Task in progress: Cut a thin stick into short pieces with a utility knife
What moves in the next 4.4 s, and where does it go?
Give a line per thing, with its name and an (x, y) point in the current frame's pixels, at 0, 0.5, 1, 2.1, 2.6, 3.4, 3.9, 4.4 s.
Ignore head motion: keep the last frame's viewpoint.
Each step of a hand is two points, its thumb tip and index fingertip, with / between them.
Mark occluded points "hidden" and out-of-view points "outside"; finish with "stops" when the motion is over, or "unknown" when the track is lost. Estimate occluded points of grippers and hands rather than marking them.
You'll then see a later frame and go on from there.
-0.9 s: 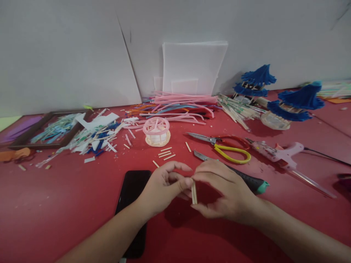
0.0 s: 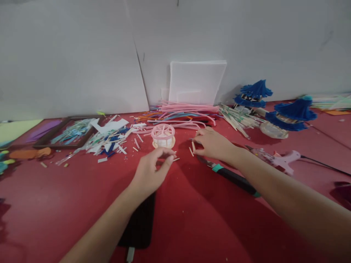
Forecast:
green and black utility knife: (230, 175) (230, 175) (230, 175) (230, 175) (230, 175) (230, 175) (230, 175) (220, 169)
short wooden stick: (194, 146) (196, 147) (195, 179) (199, 181) stops
short wooden stick: (176, 159) (177, 159) (186, 170) (197, 185) (199, 187) (198, 188) (187, 171) (186, 167)
left hand: (172, 158)/(175, 157) (174, 158)/(178, 161) (189, 164)/(190, 164) (203, 184)/(192, 173) (206, 189)/(195, 176) (206, 187)/(186, 178) (193, 168)/(178, 168) (189, 167)/(186, 165)
right hand: (193, 151)/(194, 146) (195, 154)/(193, 143) (196, 187)/(191, 174) (199, 196)/(197, 177) (201, 197)/(198, 178) (200, 201)/(197, 175) (201, 190)/(197, 178) (222, 172)/(220, 170)

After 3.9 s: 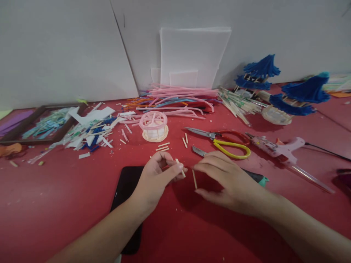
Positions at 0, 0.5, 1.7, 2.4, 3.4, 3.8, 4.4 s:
green and black utility knife: (246, 174) (218, 162) (236, 163) (240, 152) (212, 183) stops
short wooden stick: (180, 168) (179, 163) (170, 160) (167, 158) (192, 179) stops
left hand: (187, 165)/(170, 164) (183, 162)/(180, 160) (174, 154)/(170, 161) (170, 151)/(168, 159) (179, 185)/(196, 183) (182, 184)/(196, 185) (183, 186)/(194, 185)
right hand: (196, 187)/(192, 173) (219, 165)/(217, 162) (228, 162)/(220, 159) (232, 152)/(225, 152) (201, 188)/(207, 190) (201, 188)/(210, 193) (200, 189)/(207, 194)

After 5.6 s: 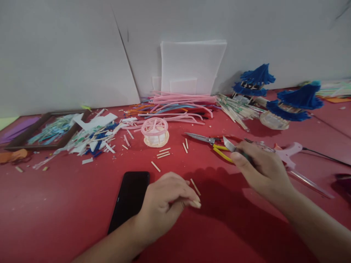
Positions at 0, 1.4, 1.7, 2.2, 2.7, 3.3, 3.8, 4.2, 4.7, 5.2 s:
green and black utility knife: (241, 153) (223, 196) (223, 203) (210, 191) (211, 189) (210, 189) (215, 196) (217, 198) (216, 189) (221, 185)
short wooden stick: (196, 203) (197, 188) (193, 185) (190, 179) (190, 181) (194, 182) (198, 190) (198, 194) (197, 189) (196, 185)
left hand: (195, 192)/(203, 209) (200, 191)/(199, 186) (200, 193)/(192, 177) (197, 185)/(188, 173) (188, 185)/(193, 185) (183, 187)/(199, 186) (193, 189)/(202, 197) (194, 193)/(202, 203) (190, 184)/(201, 194) (191, 183)/(200, 194)
right hand: (223, 159)/(231, 170) (212, 190)/(205, 192) (205, 192)/(203, 197) (198, 201)/(198, 189) (198, 194)/(201, 192) (197, 194)/(204, 195) (201, 202)/(217, 206) (204, 208)/(223, 211) (202, 197)/(219, 201) (209, 186)/(221, 196)

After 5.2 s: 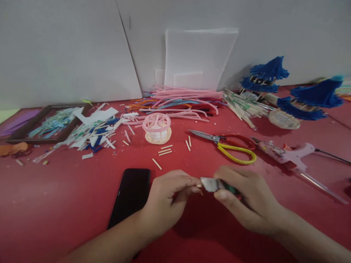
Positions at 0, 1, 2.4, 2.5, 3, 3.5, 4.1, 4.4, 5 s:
green and black utility knife: (227, 187) (216, 197) (244, 159) (235, 175) (228, 202) (214, 188) (215, 176) (217, 163) (211, 189)
short wooden stick: (199, 186) (202, 189) (202, 199) (201, 189) (200, 184) (199, 174) stops
short wooden stick: (157, 164) (157, 164) (157, 164) (157, 164) (157, 164) (157, 164) (157, 164) (162, 161) (194, 182)
left hand: (194, 184)/(203, 195) (193, 191)/(206, 198) (196, 192)/(207, 209) (196, 186)/(202, 199) (188, 185)/(203, 191) (173, 174)/(181, 180) (153, 167)/(157, 164) (159, 159)/(160, 165) (190, 185)/(197, 189)
right hand: (214, 188)/(226, 198) (203, 201)/(217, 205) (232, 159)/(241, 172) (222, 173)/(226, 176) (206, 188)/(199, 189) (213, 182)/(205, 184) (209, 173)/(205, 171) (212, 165)/(209, 157) (200, 193)/(204, 191)

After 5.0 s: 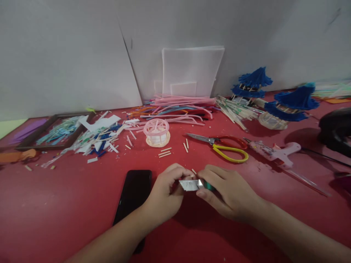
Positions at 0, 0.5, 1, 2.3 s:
short wooden stick: (191, 178) (193, 180) (195, 185) (192, 179)
left hand: (189, 183)/(195, 186) (188, 186)/(197, 191) (188, 186)/(197, 198) (179, 189)/(194, 187)
right hand: (197, 188)/(202, 188) (197, 189)/(205, 192) (198, 194)/(208, 198) (196, 187)/(204, 193)

